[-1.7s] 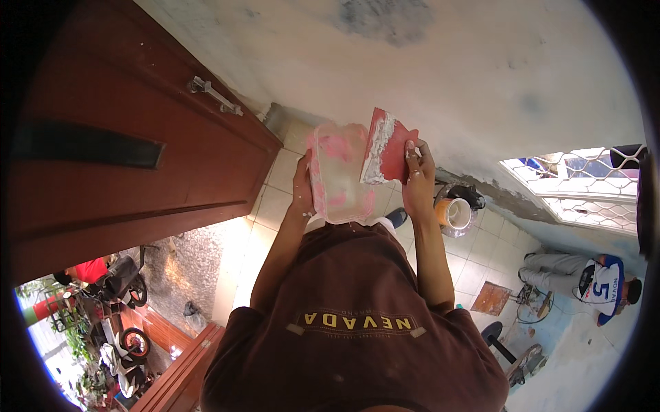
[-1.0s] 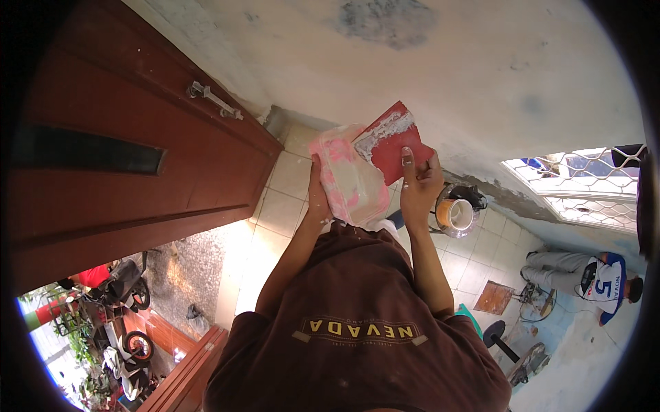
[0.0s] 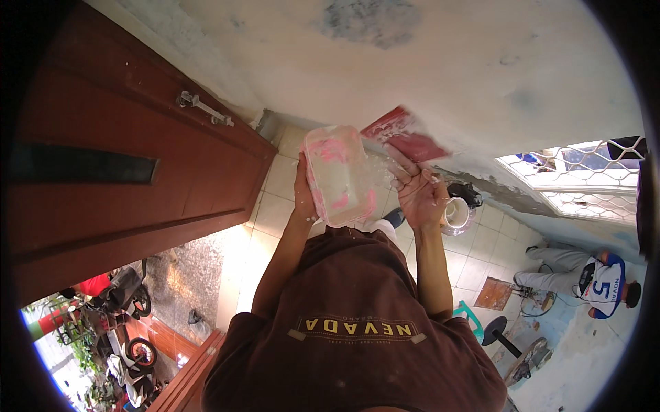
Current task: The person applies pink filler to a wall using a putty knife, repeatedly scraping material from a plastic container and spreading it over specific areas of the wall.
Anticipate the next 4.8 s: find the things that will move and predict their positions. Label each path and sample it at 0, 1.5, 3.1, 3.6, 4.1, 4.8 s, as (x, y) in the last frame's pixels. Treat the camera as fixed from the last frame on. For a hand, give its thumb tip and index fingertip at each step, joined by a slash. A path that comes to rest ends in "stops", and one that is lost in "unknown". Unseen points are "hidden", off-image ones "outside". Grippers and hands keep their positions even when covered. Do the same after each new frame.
clear plastic container with pink stains: (339, 176) (374, 183) (395, 167) (405, 156) (387, 149) (394, 150)
red plastic putty knife: (403, 136) (420, 174) (458, 142) (528, 137) (504, 124) (540, 112)
left hand: (299, 155)/(330, 144) (344, 165)/(366, 154) (373, 155)/(392, 148) (393, 139)/(408, 141) (376, 131)/(393, 136) (385, 130)/(401, 138)
right hand: (427, 164)/(413, 148) (421, 154)/(425, 154) (469, 149)/(467, 139) (525, 138)/(525, 136) (497, 118)/(510, 114) (529, 99)/(547, 100)

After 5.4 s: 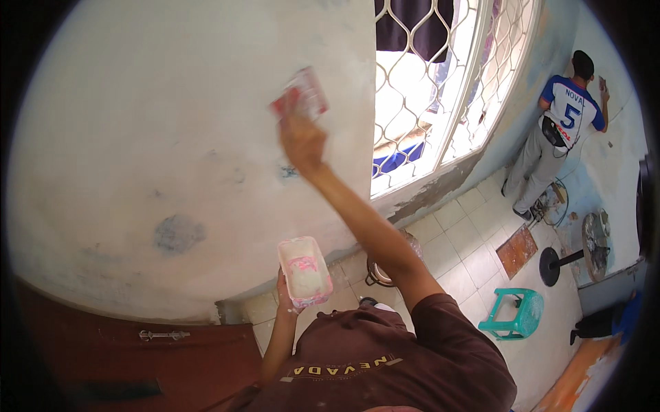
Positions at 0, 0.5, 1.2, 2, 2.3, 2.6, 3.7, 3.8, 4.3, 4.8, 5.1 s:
clear plastic container with pink stains: (305, 271) (293, 281) (280, 290) (233, 335) (238, 335) (233, 333) (223, 338) (223, 337) (224, 337) (229, 327) (228, 332)
red plastic putty knife: (300, 98) (312, 33) (200, 109) (210, 314) (206, 321) (210, 309) (216, 331) (214, 339) (219, 331) (217, 335) (224, 329)
left hand: (281, 265)/(302, 254) (269, 279)/(288, 265) (251, 293)/(268, 276) (207, 341)/(221, 318) (215, 337)/(230, 319) (207, 339)/(221, 320) (209, 342)/(216, 320) (209, 342)/(214, 319) (208, 340)/(215, 318) (212, 334)/(220, 313) (211, 335)/(221, 311)
right hand: (290, 120)/(295, 96) (297, 59)/(302, 30) (218, 130)/(200, 111) (211, 313)/(218, 310) (208, 319)/(213, 318) (213, 315)/(219, 310) (219, 335)/(217, 324) (217, 337)/(214, 326) (224, 338)/(217, 322) (221, 336)/(212, 322) (225, 330)/(226, 318)

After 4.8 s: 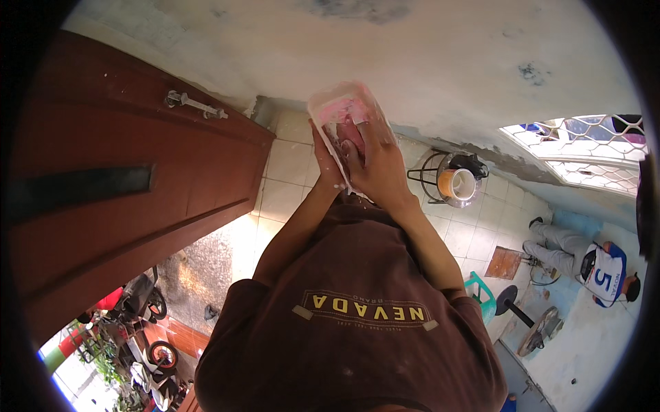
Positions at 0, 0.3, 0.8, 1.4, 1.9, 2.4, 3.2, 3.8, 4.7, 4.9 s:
clear plastic container with pink stains: (345, 129) (340, 135) (340, 138) (359, 134) (407, 138) (453, 144) (454, 148) (453, 151) (460, 156) (461, 154)
red plastic putty knife: (350, 134) (367, 133) (360, 128) (417, 137) (486, 131) hidden hidden hidden hidden hidden
left hand: (311, 124)/(343, 104) (310, 125)/(346, 103) (317, 128)/(344, 107) (325, 121)/(358, 109) (382, 119)/(401, 112) (437, 123)/(457, 124) (437, 133)/(453, 127) (436, 138)/(451, 130) (443, 142)/(459, 136) (444, 140)/(459, 136)
right hand: (355, 139)/(361, 113) (372, 135)/(382, 121) (367, 129)/(376, 117) (433, 139)/(412, 121) (501, 139)/(488, 120) unknown

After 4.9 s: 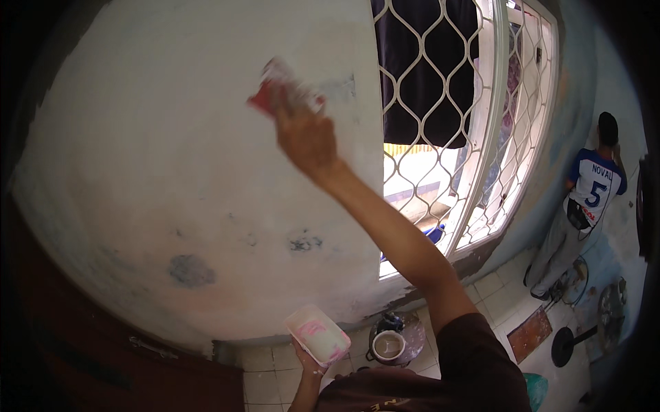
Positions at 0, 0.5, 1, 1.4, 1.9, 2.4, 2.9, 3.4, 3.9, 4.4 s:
clear plastic container with pink stains: (318, 335) (319, 337) (317, 338) (312, 339) (306, 339) (303, 333) (292, 331) (282, 341) stops
red plastic putty knife: (284, 91) (312, 116) (295, 163) (369, 148) (364, 129) (367, 124) (323, 89) (313, 99) (376, 83) (337, 61)
left hand: (292, 334)/(309, 322) (292, 335)/(310, 322) (291, 336)/(310, 324) (286, 339)/(304, 327) (282, 337)/(300, 325) (276, 328)/(295, 317) (265, 325)/(287, 314) (255, 334)/(277, 324) stops
right hand: (290, 109)/(284, 84) (317, 144)/(315, 118) (294, 187)/(293, 159) (351, 159)/(363, 132) (351, 146)/(355, 121) (350, 131)/(352, 111) (319, 115)/(318, 96) (322, 125)/(312, 98) (368, 98)/(369, 76) (344, 77)/(340, 55)

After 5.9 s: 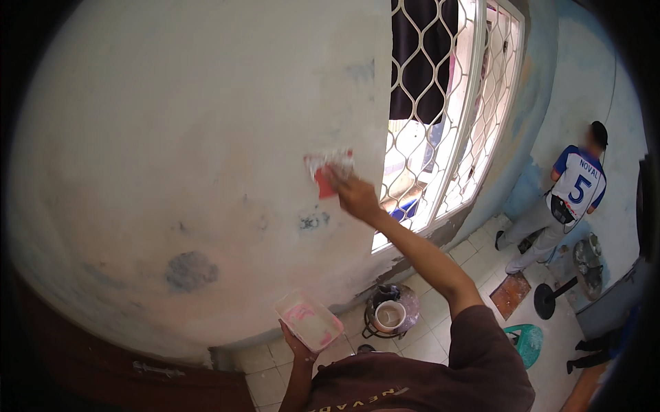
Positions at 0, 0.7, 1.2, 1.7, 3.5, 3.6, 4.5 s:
clear plastic container with pink stains: (309, 320) (306, 329) (297, 340) (286, 350) (283, 349) (283, 350) (279, 338)
red plastic putty knife: (329, 171) (340, 153) (307, 111) (352, 105) (353, 113) (335, 112) (272, 273)
left hand: (280, 319)/(299, 305) (278, 329)/(295, 313) (266, 340)/(281, 323) (257, 352)/(272, 334) (254, 352)/(268, 334) (255, 353)/(269, 334) (242, 346)/(260, 325)
right hand: (345, 185)/(326, 166) (357, 167)/(334, 148) (316, 149)/(302, 120) (348, 125)/(344, 106) (331, 130)/(336, 107) (326, 132)/(333, 107) (280, 269)/(277, 264)

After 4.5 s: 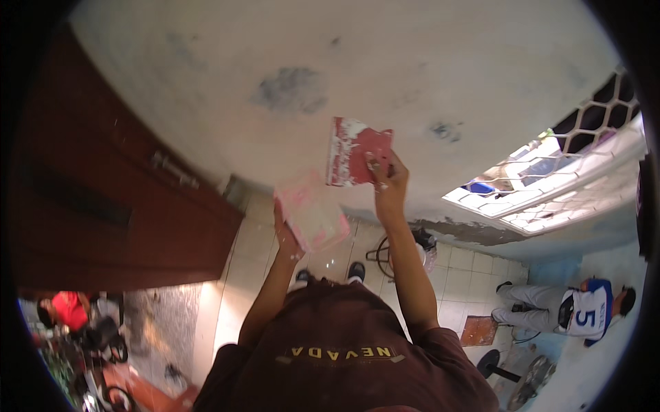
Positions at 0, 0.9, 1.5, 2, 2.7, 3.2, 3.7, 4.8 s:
clear plastic container with pink stains: (312, 213) (299, 232) (286, 236) (276, 236) (280, 237) (282, 235) (293, 232) (301, 232)
red plastic putty knife: (358, 152) (305, 224) (300, 232) (281, 234) (277, 238) (293, 226) (297, 226) (297, 218)
left hand: (274, 201)/(303, 190) (269, 226)/(288, 207) (260, 235)/(281, 212) (252, 238)/(271, 214) (254, 241)/(272, 221) (256, 226)/(279, 205) (267, 224)/(289, 206) (277, 225)/(294, 205)
right hand: (370, 154)/(367, 147) (308, 231)/(314, 231) (299, 237)/(304, 234) (289, 246)/(293, 240) (281, 248)/(287, 243) (295, 238)/(302, 232) (305, 238)/(309, 225) (299, 227)/(309, 221)

